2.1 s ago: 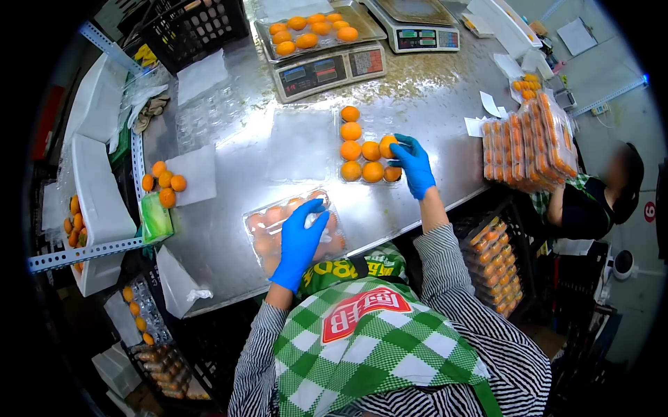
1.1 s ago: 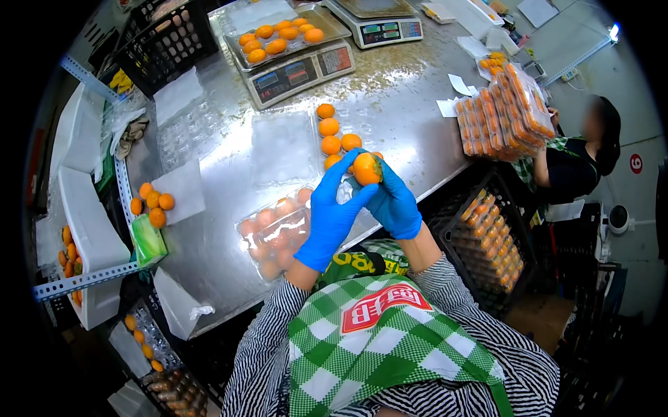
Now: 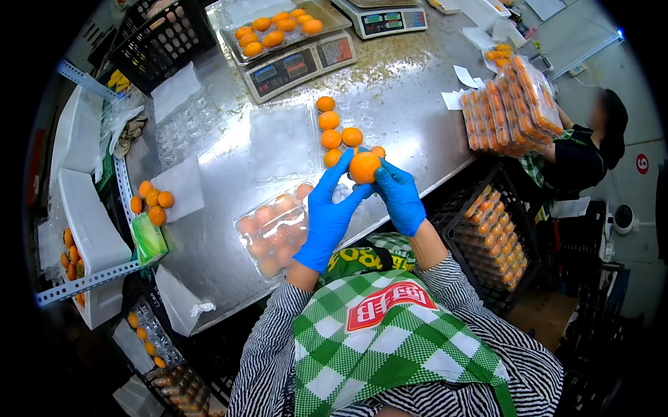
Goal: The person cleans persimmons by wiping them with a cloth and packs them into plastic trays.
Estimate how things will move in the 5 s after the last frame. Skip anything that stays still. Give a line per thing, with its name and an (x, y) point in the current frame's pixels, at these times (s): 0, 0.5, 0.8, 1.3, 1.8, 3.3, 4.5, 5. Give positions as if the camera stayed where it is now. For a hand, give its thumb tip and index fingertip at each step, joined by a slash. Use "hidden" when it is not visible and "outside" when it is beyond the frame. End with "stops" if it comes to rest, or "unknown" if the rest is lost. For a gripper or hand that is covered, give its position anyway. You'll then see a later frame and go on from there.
orange persimmon: (364, 167) (361, 151) (367, 140) (353, 128) (347, 125) (351, 117) stops
orange persimmon: (378, 153) (378, 153) (378, 153) (378, 153) (378, 153) (378, 153) (370, 147) (377, 137)
crumpled white wiping cloth: (341, 193) (354, 196) (362, 176) (362, 152) hidden hidden (371, 168) (367, 152)
left hand: (366, 188)/(348, 153) (351, 168)/(355, 159) (361, 145)/(359, 142) (360, 120)/(350, 127) (343, 131)/(323, 122) (339, 168)/(324, 148) (375, 144)/(360, 138) (369, 131)/(358, 119)
right hand: (373, 170)/(366, 156) (363, 167)/(369, 129) (374, 149)/(369, 121) (367, 131)/(346, 114) (364, 116)/(338, 116) (359, 119)/(350, 109) (385, 154)/(383, 117) (393, 136)/(383, 116)

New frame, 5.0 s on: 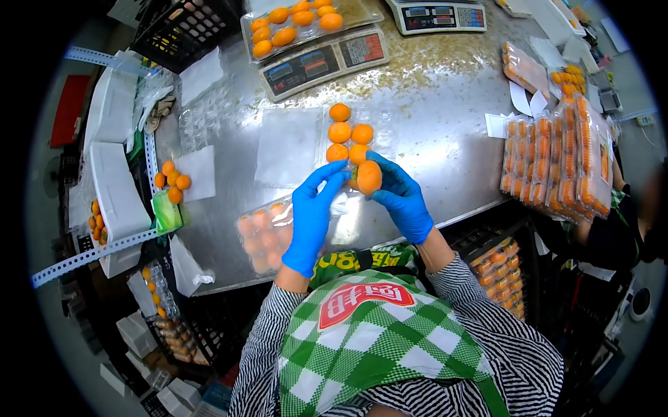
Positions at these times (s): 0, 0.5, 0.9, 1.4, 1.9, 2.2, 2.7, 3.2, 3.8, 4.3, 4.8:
orange persimmon: (367, 177) (351, 173) (351, 178) (366, 169) (346, 169) (346, 167) (333, 174) (314, 179) (298, 197) (239, 220) (202, 215)
crumpled white wiping cloth: (339, 203) (337, 214) (339, 213) (335, 193) (338, 208) (329, 210) (312, 198) (308, 221) (293, 243) (225, 249) (193, 234)
left hand: (344, 181)/(341, 159) (342, 187)/(341, 168) (326, 175)/(343, 182) (363, 189)/(346, 153) (343, 180)/(341, 171) (327, 178)/(335, 178) (333, 193)/(319, 165) (297, 192)/(306, 183) (275, 215)/(289, 206) (241, 245)/(218, 215) (196, 229)/(194, 217)
right hand: (373, 190)/(374, 157) (380, 175)/(369, 173) (355, 198)/(356, 154) (378, 174)/(365, 161) (361, 187)/(363, 149) (348, 186)/(348, 151) (342, 179)/(338, 171) (332, 190)/(326, 187) (295, 225)/(296, 184) (239, 223)/(229, 227) (227, 231)/(219, 238)

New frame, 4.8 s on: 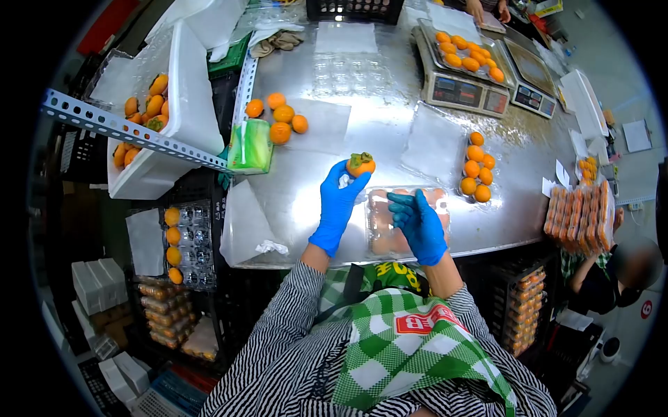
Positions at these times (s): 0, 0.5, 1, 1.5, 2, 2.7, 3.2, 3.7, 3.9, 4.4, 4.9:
orange persimmon: (361, 165) (305, 145) stops
orange persimmon: hidden (439, 196) (439, 196) (439, 196) (439, 196) (438, 194) hidden hidden hidden hidden (414, 197)
clear plastic clamshell tray of persimmons: (407, 221) (407, 221) (407, 221) (407, 221) (400, 222) (399, 222) (395, 223) (398, 222) (393, 223) (393, 226) (398, 228)
thin white foam sheet: (407, 219) (407, 219) (407, 219) (407, 219) (400, 220) (399, 220) (394, 221) (397, 220) (392, 221) (392, 224) (398, 227)
crumpled white wiping cloth: (345, 180) (298, 153) (316, 173) (333, 192) (350, 210) hidden hidden hidden hidden hidden hidden
left hand: (367, 176)/(355, 162) (315, 153)/(295, 139) (309, 147)/(295, 130) (322, 184)/(322, 194) (359, 210)/(358, 200) (388, 201)/(380, 189) (460, 220)/(455, 205) (451, 231)/(444, 228) (457, 235)/(445, 227) (458, 231)/(438, 223) (337, 98)/(307, 90)
right hand: (419, 191)/(392, 196) (423, 211)/(403, 212) (420, 215)/(404, 213) (437, 213)/(425, 210) (452, 233)/(450, 226) (454, 230)/(446, 229) (449, 236)/(444, 234) (449, 233)/(445, 234) (443, 236)/(442, 236) (438, 231)/(432, 228) (435, 233)/(431, 233)

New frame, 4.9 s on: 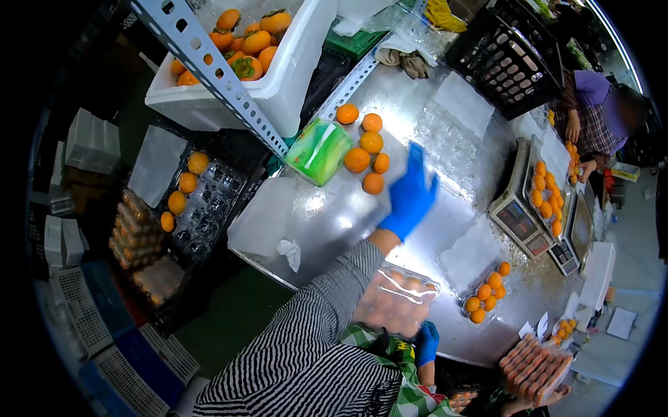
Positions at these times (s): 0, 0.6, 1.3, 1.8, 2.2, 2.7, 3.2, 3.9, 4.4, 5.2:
thin white foam sheet: (395, 298) (395, 298) (392, 298) (391, 297) (393, 297) (387, 301) (396, 300) (403, 300) (400, 298) (418, 264)
left hand: (437, 177)/(417, 147) (397, 165)/(386, 148) (433, 335)/(430, 328) (432, 340)/(433, 323) (437, 347)/(432, 322) (439, 341)/(431, 325) (433, 348)/(434, 329) (479, 238)/(499, 218) (365, 301)/(400, 292) (394, 247)/(393, 243)
right hand: (423, 326)/(420, 324) (423, 326)/(422, 325) (426, 326)/(425, 320) (427, 332)/(428, 324) (427, 332)/(426, 327) (418, 332)/(419, 328) (420, 330)/(418, 328) (422, 329)/(418, 328) (431, 329)/(439, 317) (455, 288)/(453, 283)

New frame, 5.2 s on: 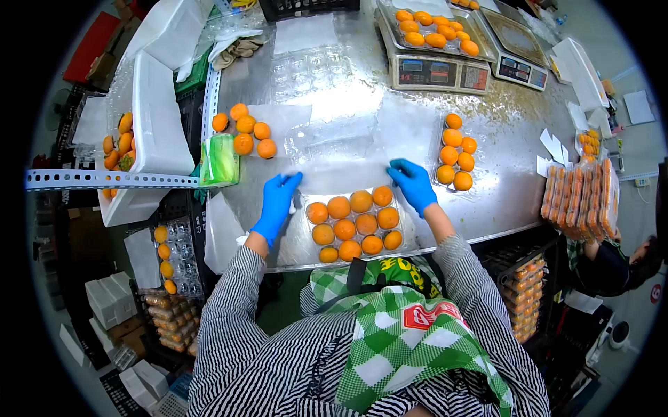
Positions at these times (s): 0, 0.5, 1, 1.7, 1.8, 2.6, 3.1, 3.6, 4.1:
orange persimmon: (382, 196) (382, 196) (382, 196) (383, 196) (384, 196) (392, 218) (432, 211) (460, 207) (452, 210)
thin white foam sheet: (345, 177) (340, 149) stops
crumpled white wiping cloth: hidden hidden (284, 228) hidden hidden (368, 250) (412, 232) (430, 240) (433, 246)
left hand: (298, 180)/(300, 178) (302, 164)/(291, 166) (279, 196)/(279, 197) (319, 210)/(319, 209) (326, 209)/(327, 208) (379, 217)/(387, 206) (436, 226)/(423, 197) (431, 205)/(431, 200) (458, 227)/(450, 207)
right hand: (390, 171)/(389, 168) (381, 157)/(385, 148) (393, 200)/(397, 180) (383, 204)/(391, 188) (383, 205)/(392, 189) (410, 226)/(404, 209) (448, 232)/(446, 196) (482, 227)/(467, 190) (465, 229)/(456, 188)

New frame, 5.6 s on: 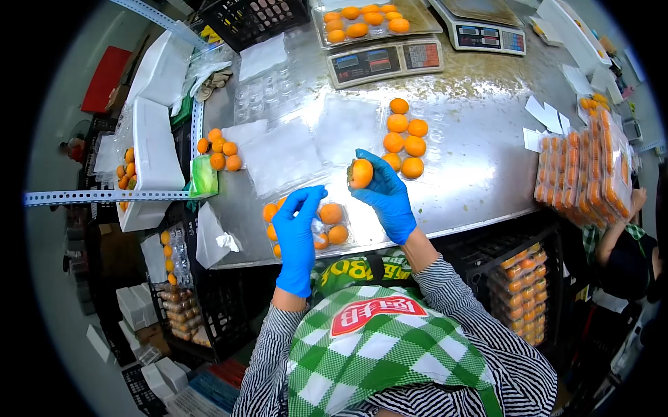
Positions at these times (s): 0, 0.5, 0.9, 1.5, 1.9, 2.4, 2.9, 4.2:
orange persimmon: (360, 173) (363, 184) (438, 119) (416, 109) stops
orange persimmon: (331, 214) (331, 214) (331, 214) (331, 214) (331, 214) (331, 213) (327, 215) (298, 223)
crumpled white wiping cloth: (317, 228) (343, 215) (323, 232) (274, 261) (265, 269) (255, 273) (250, 272) (285, 248)
left hand: (316, 197)/(318, 189) (346, 183)/(345, 177) (322, 206)/(327, 207) (264, 238)/(270, 237) (254, 249)/(260, 246) (244, 255)/(250, 251) (241, 254)/(247, 251) (278, 222)/(280, 213)
right hand: (354, 193)/(362, 154) (361, 203)/(365, 163) (430, 126)/(444, 112) (442, 105)/(447, 100) (333, 222)/(330, 199) (327, 227)/(329, 203) (310, 229)/(320, 212) (295, 235)/(299, 211)

